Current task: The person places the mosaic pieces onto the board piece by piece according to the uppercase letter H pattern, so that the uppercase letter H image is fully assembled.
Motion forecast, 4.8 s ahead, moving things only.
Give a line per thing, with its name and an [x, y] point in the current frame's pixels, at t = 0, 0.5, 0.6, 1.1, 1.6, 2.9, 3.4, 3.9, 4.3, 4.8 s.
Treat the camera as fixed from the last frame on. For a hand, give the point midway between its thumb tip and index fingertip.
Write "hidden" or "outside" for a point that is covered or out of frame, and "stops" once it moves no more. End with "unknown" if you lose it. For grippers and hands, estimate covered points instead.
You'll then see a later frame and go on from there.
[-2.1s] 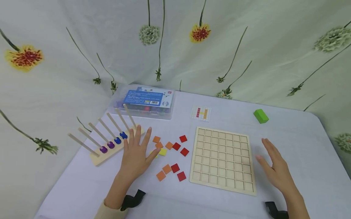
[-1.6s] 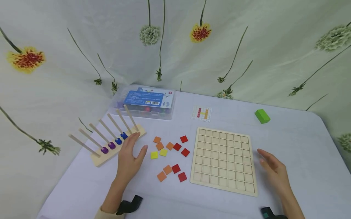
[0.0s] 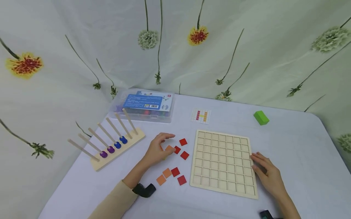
red square mosaic tile: [177, 150] [177, 150] [177, 150] [177, 150] [177, 150] [199, 136] [214, 135] [216, 139] [216, 142] [215, 143]
left hand: [168, 142] [170, 145] [170, 146] [170, 148] [170, 149] [191, 135] [207, 134] [208, 139] stops

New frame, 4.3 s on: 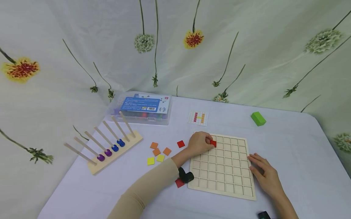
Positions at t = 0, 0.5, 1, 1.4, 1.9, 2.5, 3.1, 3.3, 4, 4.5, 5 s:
red square mosaic tile: [181, 144] [181, 144] [181, 144] [181, 144] [181, 144] [181, 144] [181, 144] [180, 144] [179, 140] [196, 139] [213, 148]
left hand: [206, 143] [206, 143] [199, 138] [176, 131] [172, 137] [174, 141] [174, 144] [174, 144] [172, 141] [189, 139] [205, 147]

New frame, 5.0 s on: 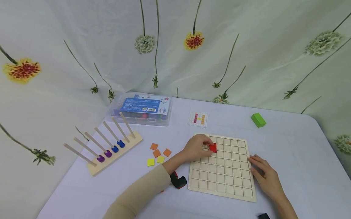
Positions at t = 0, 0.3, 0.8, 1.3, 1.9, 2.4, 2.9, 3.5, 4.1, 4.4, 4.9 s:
red square mosaic tile: [182, 159] [182, 159] [182, 159] [182, 159] [182, 159] [182, 159] [182, 159] [182, 159] [182, 159] [181, 159] [190, 152]
left hand: [205, 148] [205, 151] [205, 152] [204, 149] [176, 147] [173, 153] [173, 154] [175, 157] [175, 158] [174, 158] [183, 152]

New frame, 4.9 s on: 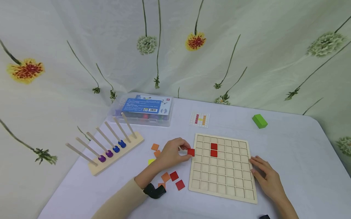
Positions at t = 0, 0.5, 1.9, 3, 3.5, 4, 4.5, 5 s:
red square mosaic tile: [191, 152] [211, 155] [214, 161] stops
red square mosaic tile: [174, 176] [174, 176] [174, 176] [174, 176] [174, 176] [174, 176] [174, 174] [179, 164]
left hand: [184, 153] [204, 156] [206, 159] [166, 169] [168, 173] [167, 176] [166, 175] [172, 165]

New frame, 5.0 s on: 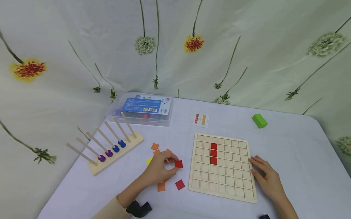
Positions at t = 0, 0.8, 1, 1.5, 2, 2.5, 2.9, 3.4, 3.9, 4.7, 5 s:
red square mosaic tile: [179, 164] [214, 167] stops
red square mosaic tile: [180, 184] [180, 184] [180, 184] [180, 184] [180, 184] [180, 184] [180, 184] [180, 184] [180, 184] [179, 183] [182, 173]
left hand: [172, 165] [206, 167] [206, 167] [206, 168] [206, 166] [181, 167] [171, 180] [172, 184] [173, 185] [171, 183] [175, 174]

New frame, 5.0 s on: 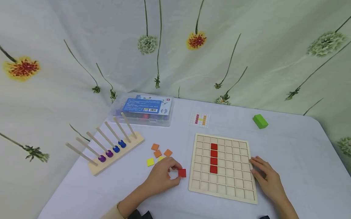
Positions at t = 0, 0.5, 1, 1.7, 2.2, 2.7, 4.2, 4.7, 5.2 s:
red square mosaic tile: [182, 173] [210, 172] [214, 176] stops
yellow square mosaic tile: [150, 162] [150, 162] [150, 162] [150, 162] [150, 162] [150, 162] [150, 162] [151, 161] [161, 156]
left hand: [175, 174] [201, 171] [206, 176] [207, 177] [200, 171] [156, 159] [145, 163] [145, 162] [156, 157]

